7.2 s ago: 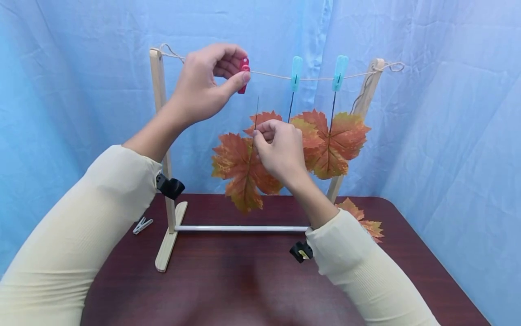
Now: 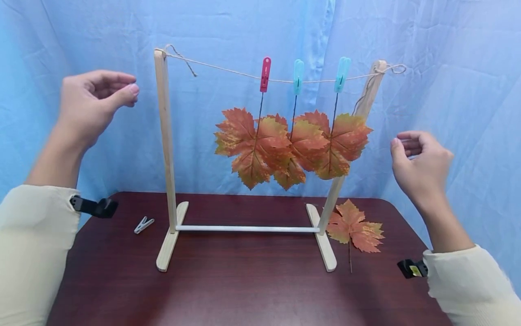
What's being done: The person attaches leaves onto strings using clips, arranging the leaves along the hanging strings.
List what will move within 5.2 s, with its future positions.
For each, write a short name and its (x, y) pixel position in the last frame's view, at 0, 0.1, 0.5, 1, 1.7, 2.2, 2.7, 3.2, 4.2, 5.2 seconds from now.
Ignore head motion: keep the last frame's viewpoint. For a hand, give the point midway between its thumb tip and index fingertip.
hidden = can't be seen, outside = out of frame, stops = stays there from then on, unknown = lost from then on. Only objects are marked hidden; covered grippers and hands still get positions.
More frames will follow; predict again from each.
white clothespin: (143, 225) (143, 225) (143, 225) (143, 225) (143, 225) (142, 225) (144, 223) (146, 221) (144, 216) (154, 194)
orange maple leaf: (353, 227) (353, 227) (353, 227) (353, 227) (351, 224) (356, 224) (359, 226) (355, 236) (327, 253) (269, 247)
left hand: (143, 88) (141, 98) (150, 147) (157, 187) (156, 216) (156, 218) (157, 217) (158, 217) (154, 209) (160, 188)
right hand: (398, 138) (399, 146) (386, 177) (362, 208) (352, 247) (350, 249) (347, 245) (338, 243) (305, 234) (266, 214)

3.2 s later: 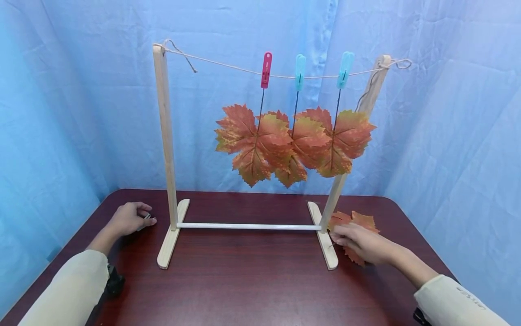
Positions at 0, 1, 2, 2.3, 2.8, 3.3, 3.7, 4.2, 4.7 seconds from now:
white clothespin: (147, 218) (144, 214) (154, 192) (162, 182) (182, 159) (190, 128) (196, 99) (199, 66) (204, 42)
orange maple leaf: (357, 235) (328, 252) (269, 245) (249, 233) (231, 211) (223, 198) (217, 184) (216, 170) (215, 166)
left hand: (159, 214) (155, 206) (161, 185) (168, 176) (190, 152) (197, 119) (203, 89) (207, 54) (211, 30)
right hand: (340, 241) (306, 233) (266, 212) (254, 201) (238, 182) (229, 164) (221, 147) (221, 131) (219, 122)

